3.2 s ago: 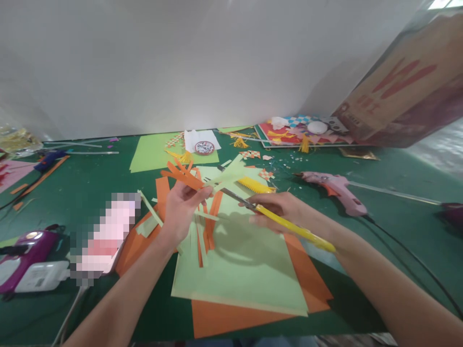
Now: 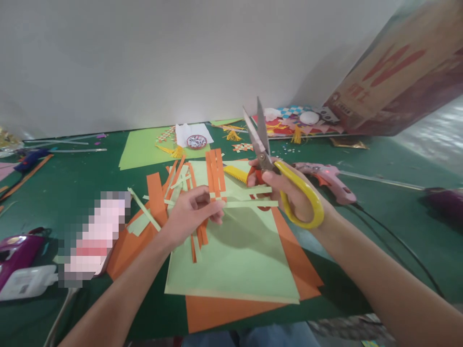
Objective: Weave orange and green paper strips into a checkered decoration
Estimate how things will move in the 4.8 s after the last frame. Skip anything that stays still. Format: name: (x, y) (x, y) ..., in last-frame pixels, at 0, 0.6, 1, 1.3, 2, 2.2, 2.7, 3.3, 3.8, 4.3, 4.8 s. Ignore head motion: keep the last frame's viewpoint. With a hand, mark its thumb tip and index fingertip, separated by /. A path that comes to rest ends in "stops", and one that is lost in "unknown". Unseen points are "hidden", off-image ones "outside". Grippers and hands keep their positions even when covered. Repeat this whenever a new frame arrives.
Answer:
yellow and red handled scissors: (272, 169) (265, 183) (256, 191) (254, 192) (295, 158) (281, 165) (268, 174) (276, 169) (255, 194) stops
woven orange and green paper strips: (218, 196) (220, 200) (219, 197) (222, 198) (206, 185) (206, 184) (227, 201) (225, 205) (193, 177) (186, 175) (185, 177)
left hand: (225, 201)/(212, 209) (217, 184)/(214, 206) (229, 198)/(212, 212) (230, 200)/(212, 214) (209, 182)/(209, 193) (212, 187)/(213, 198) (213, 203)/(231, 184) (227, 201)/(219, 206) (203, 182)/(192, 185) (193, 177)/(186, 182) (199, 181)/(193, 183)
right hand: (259, 172)/(251, 168) (242, 201)/(245, 183) (235, 208)/(239, 188) (233, 211)/(235, 193) (266, 167)/(277, 154) (256, 172)/(263, 164) (245, 184)/(255, 176) (255, 174)/(261, 168) (239, 199)/(241, 190) stops

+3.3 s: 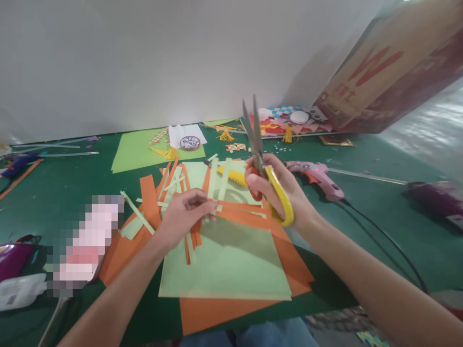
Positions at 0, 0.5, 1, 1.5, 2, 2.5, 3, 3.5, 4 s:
yellow and red handled scissors: (264, 170) (246, 194) (244, 195) (244, 195) (245, 197) (250, 206) (254, 200) (252, 203) (249, 203)
woven orange and green paper strips: (217, 206) (184, 180) (177, 178) (176, 180) (186, 182) (189, 181) (190, 182) (202, 188) (202, 187)
left hand: (219, 202)/(211, 207) (193, 185)/(183, 188) (184, 180)/(177, 185) (190, 184)/(184, 186) (193, 183)/(186, 187) (193, 185)/(186, 183) (194, 185)/(187, 185) (204, 188)/(200, 191) (205, 188)/(205, 196)
right hand: (244, 176)/(251, 169) (231, 200)/(233, 191) (231, 202)/(230, 192) (231, 202)/(229, 192) (231, 203)/(233, 196) (232, 219)/(231, 215) (235, 213)/(235, 213) (232, 218)/(232, 215) (228, 216)/(230, 214)

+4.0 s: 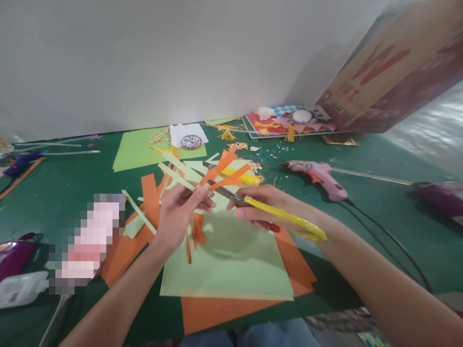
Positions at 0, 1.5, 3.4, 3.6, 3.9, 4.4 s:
yellow and red handled scissors: (252, 202) (248, 206) (267, 205) stops
woven orange and green paper strips: (204, 185) (204, 190) (206, 195) stops
left hand: (208, 186)/(207, 194) (211, 190)/(212, 200) (219, 199)/(214, 207) (221, 201)/(218, 209) stops
right hand: (231, 215)/(232, 213) (228, 214)/(234, 214) (252, 217)/(250, 208) unknown

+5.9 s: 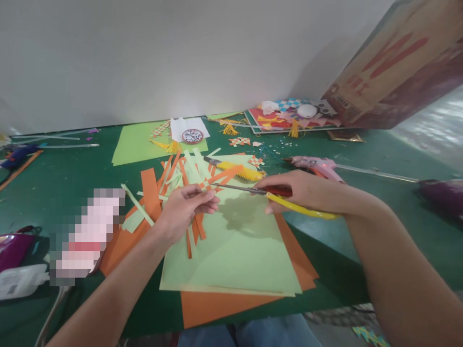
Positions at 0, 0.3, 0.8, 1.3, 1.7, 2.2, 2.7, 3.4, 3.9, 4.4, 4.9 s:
yellow and red handled scissors: (271, 195) (276, 194) (252, 177) (251, 180) (256, 172) (254, 170) (265, 168) (261, 169) (291, 174) (270, 198) (266, 199)
woven orange and green paper strips: (204, 185) (206, 181) (212, 187) (223, 191) (221, 189) (223, 189) (228, 189) (222, 190) (197, 178) (202, 182) (206, 185)
left hand: (217, 191)/(212, 199) (211, 184)/(207, 193) (220, 193)/(209, 205) (231, 201)/(222, 204) (228, 196)/(218, 204) (230, 197)/(216, 215) (219, 181)/(229, 202) (227, 193)/(218, 195) (206, 182)/(202, 193) (211, 187)/(204, 198) (216, 193)/(210, 200)
right hand: (259, 210)/(249, 195) (264, 202)/(257, 193) (245, 179)/(238, 187) (239, 191)/(240, 189) (252, 169)/(247, 169) (233, 187)/(239, 179) (242, 176)/(250, 165) (235, 181)/(248, 170) (266, 191)/(264, 183) (253, 214)/(249, 204) (249, 216)/(248, 207)

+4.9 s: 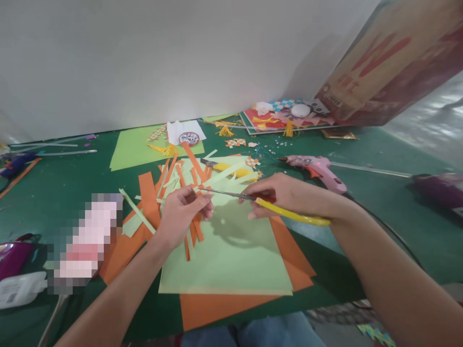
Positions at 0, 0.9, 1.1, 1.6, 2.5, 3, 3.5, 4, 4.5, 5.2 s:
yellow and red handled scissors: (260, 200) (257, 198) (257, 199) (264, 187) (254, 195) (256, 194) (255, 193) (254, 194) (260, 180) (274, 192)
woven orange and green paper strips: (202, 188) (201, 188) (202, 188) (191, 179) (203, 188) (203, 187) (204, 187) (204, 189) stops
left hand: (212, 195)/(206, 202) (210, 193)/(202, 204) (210, 192)/(205, 202) (201, 182)/(196, 189) (211, 187)/(210, 201) (209, 188)/(210, 201) (211, 188)/(211, 201) (211, 188)/(210, 202) (215, 193)/(207, 196) (206, 189)/(197, 202)
right hand: (244, 217)/(244, 208) (241, 217)/(244, 209) (240, 216)/(244, 208) (251, 206)/(249, 194) (240, 211)/(240, 203) (243, 209)/(241, 203) (240, 209)/(239, 202) (240, 209)/(243, 203) (244, 196)/(244, 185) (262, 209)/(255, 200)

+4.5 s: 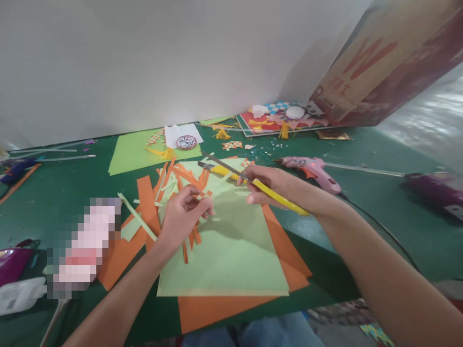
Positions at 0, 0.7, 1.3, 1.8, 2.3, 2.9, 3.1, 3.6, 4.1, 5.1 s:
yellow and red handled scissors: (255, 183) (269, 194) (258, 196) (258, 195) (258, 196) (263, 181) (274, 209) (271, 220) stops
woven orange and green paper strips: (202, 193) (201, 195) (205, 197) (206, 198) (206, 198) (196, 188) (185, 185) hidden hidden hidden
bunch of paper strip offcuts: hidden hidden hidden hidden hidden hidden (162, 176) (163, 176) (164, 180) (168, 189)
left hand: (211, 196)/(204, 199) (202, 192)/(194, 206) (208, 196)/(201, 207) (207, 195)/(201, 207) (208, 196)/(202, 206) (199, 188)/(196, 200) (187, 182)/(190, 194) (176, 179)/(179, 181) (175, 185)/(175, 176) (153, 167)/(184, 182)
right hand: (240, 199)/(240, 188) (257, 212)/(252, 202) (246, 214)/(243, 206) (246, 215)/(243, 205) (244, 214)/(244, 205) (250, 198)/(248, 184) (265, 216)/(257, 209) (270, 209)/(251, 206) (216, 200)/(213, 197) (176, 195)/(172, 189)

